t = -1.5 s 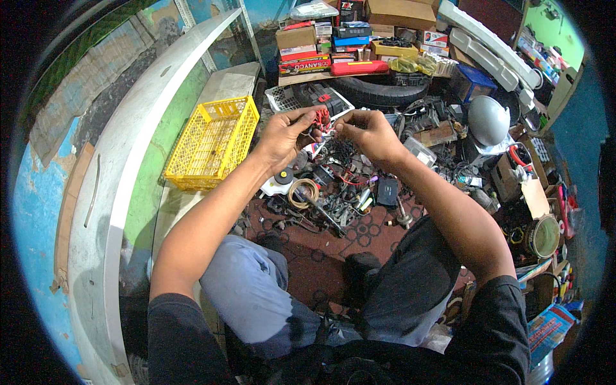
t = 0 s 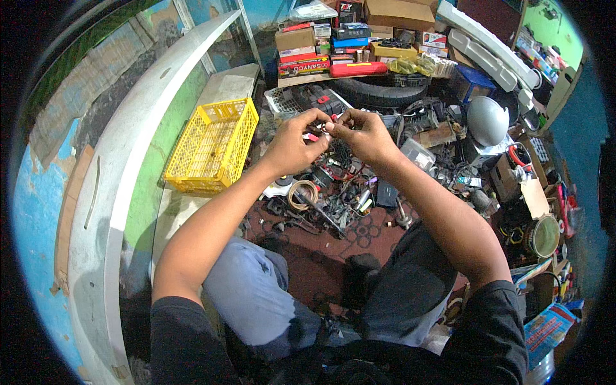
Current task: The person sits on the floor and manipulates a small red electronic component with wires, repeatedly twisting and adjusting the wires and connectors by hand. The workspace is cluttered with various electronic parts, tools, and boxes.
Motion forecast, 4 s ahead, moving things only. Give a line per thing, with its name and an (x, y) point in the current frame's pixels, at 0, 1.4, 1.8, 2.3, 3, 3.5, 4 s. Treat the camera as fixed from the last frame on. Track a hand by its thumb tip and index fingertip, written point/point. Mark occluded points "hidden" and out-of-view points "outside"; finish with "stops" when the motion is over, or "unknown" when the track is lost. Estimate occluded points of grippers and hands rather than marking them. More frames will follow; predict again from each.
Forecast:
tangled red wire: (324, 125) (316, 114) (343, 102) (357, 101) (343, 106) (337, 105) (327, 108)
left hand: (328, 138)/(326, 129) (317, 115)/(309, 104) (299, 96)/(303, 106) (301, 109)/(303, 124) (304, 113)/(306, 106) (323, 119)/(325, 115) (315, 112)/(318, 110)
right hand: (326, 128)/(333, 135) (323, 114)/(331, 119) (349, 96)/(351, 110) (366, 97)/(373, 102) (347, 104)/(348, 105) (342, 101)/(336, 104) (332, 112)/(332, 104)

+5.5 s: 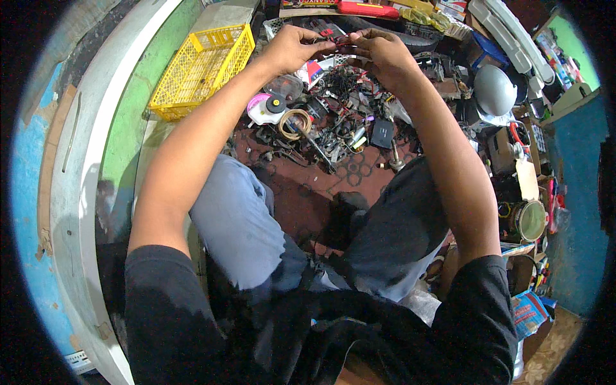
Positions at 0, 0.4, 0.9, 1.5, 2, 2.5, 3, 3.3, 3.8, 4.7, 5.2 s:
tangled red wire: (342, 42) (335, 55) (316, 50) (313, 38) (297, 30) (312, 37) (312, 21) (313, 20) (319, 24) (327, 28) (328, 24)
left hand: (335, 48)/(327, 46) (326, 53)/(321, 53) (315, 42)/(312, 55) (309, 34)/(307, 44) (289, 26)/(295, 35) (306, 27)/(316, 37) (300, 14)/(315, 21) (297, 12)/(313, 17) (304, 14)/(319, 23) (320, 21)/(326, 34) (320, 26)/(309, 38)
right hand: (353, 33)/(347, 35) (359, 37)/(360, 40) (361, 32)/(358, 26) (356, 44)/(354, 50) (448, 14)/(444, 36) (361, 62)/(358, 45) (358, 29)/(348, 32) (352, 36)/(351, 36) (340, 39)/(340, 47) (336, 37)/(333, 43) (334, 28)/(339, 26)

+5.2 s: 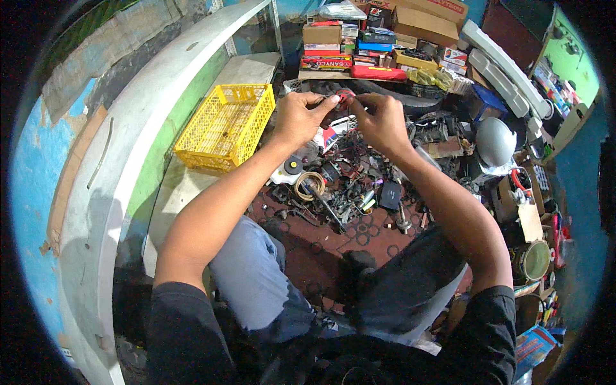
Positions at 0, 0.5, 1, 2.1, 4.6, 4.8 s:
tangled red wire: (345, 98) (335, 98) (327, 113) (331, 107) (335, 112) (332, 116)
left hand: (337, 100)/(327, 110) (326, 101)/(321, 101) (319, 106)/(313, 108) (323, 100)/(328, 108) (331, 108)/(336, 112) (330, 113)/(332, 116)
right hand: (349, 103)/(354, 101) (374, 86)/(368, 96) (377, 108)/(379, 111) (367, 102)/(360, 108) (342, 109)/(346, 98) (342, 114)/(347, 108)

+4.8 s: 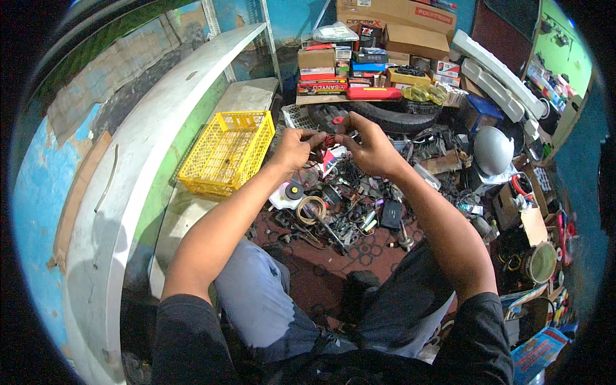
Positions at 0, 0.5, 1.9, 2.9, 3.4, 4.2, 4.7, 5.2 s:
tangled red wire: (328, 141) (325, 156) (322, 125) (300, 120) (336, 135) (339, 127) (332, 123) (339, 133)
left hand: (326, 138)/(329, 141) (321, 146)/(316, 148) (315, 118)/(311, 120) (290, 112)/(294, 115) (326, 125)/(330, 124) (327, 118)/(329, 120) (322, 120)/(325, 121) (336, 131)/(334, 133)
right hand: (337, 140)/(342, 134) (338, 167)/(337, 161) (393, 110)/(389, 119) (407, 112)/(406, 132) (354, 148)/(349, 142) (343, 136)/(344, 144) (344, 128)/(342, 128) (347, 123)/(339, 132)

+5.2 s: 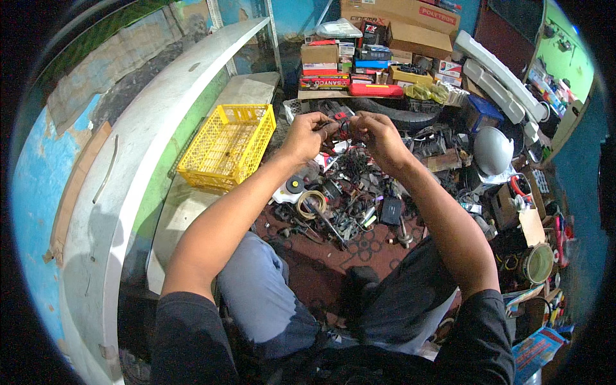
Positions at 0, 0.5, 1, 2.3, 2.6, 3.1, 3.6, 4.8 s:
tangled red wire: (342, 127) (332, 124) (327, 122) (331, 141) (330, 138) (307, 130) (331, 132) (340, 128)
left hand: (338, 126)/(336, 127) (327, 126)/(325, 126) (320, 119)/(319, 121) (325, 131)/(321, 131) (324, 130)/(319, 131) (306, 122)/(305, 124) (320, 124)/(320, 127) (331, 115)/(331, 117)
right hand: (350, 117)/(342, 126) (379, 103)/(363, 121) (402, 88)/(385, 101) (343, 143)/(352, 153) (345, 139)/(352, 140) (427, 121)/(432, 119) (355, 131)/(353, 121) (359, 138)/(360, 145)

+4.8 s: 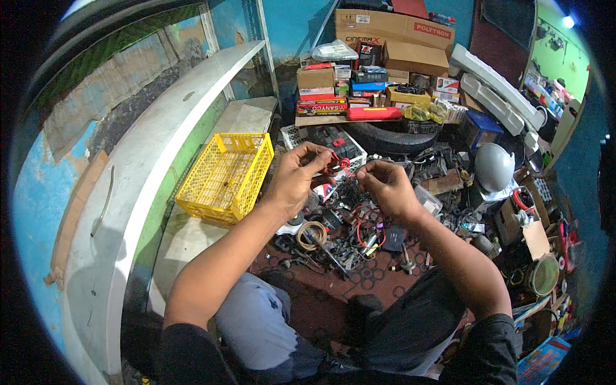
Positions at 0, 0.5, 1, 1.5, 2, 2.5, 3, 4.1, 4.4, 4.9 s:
tangled red wire: (337, 165) (348, 161) (343, 168) (347, 168) (351, 163) (347, 169) (352, 170) (348, 169) (358, 158) (386, 159)
left hand: (327, 152)/(328, 153) (336, 151)/(336, 154) (332, 163)/(330, 161) (343, 175)/(342, 171) (337, 164)/(341, 164) (324, 164)/(327, 162) (344, 183)/(343, 169) (345, 181)/(336, 170) (337, 175)/(333, 173) (350, 176)/(344, 178)
right hand: (357, 173)/(359, 180) (351, 162)/(342, 164) (352, 161)/(347, 163) (349, 166)/(348, 168) (359, 159)/(360, 151) (356, 168)/(355, 159) (356, 170)/(358, 168) (357, 168)/(361, 168) (365, 162)/(368, 161) (393, 154)/(396, 153)

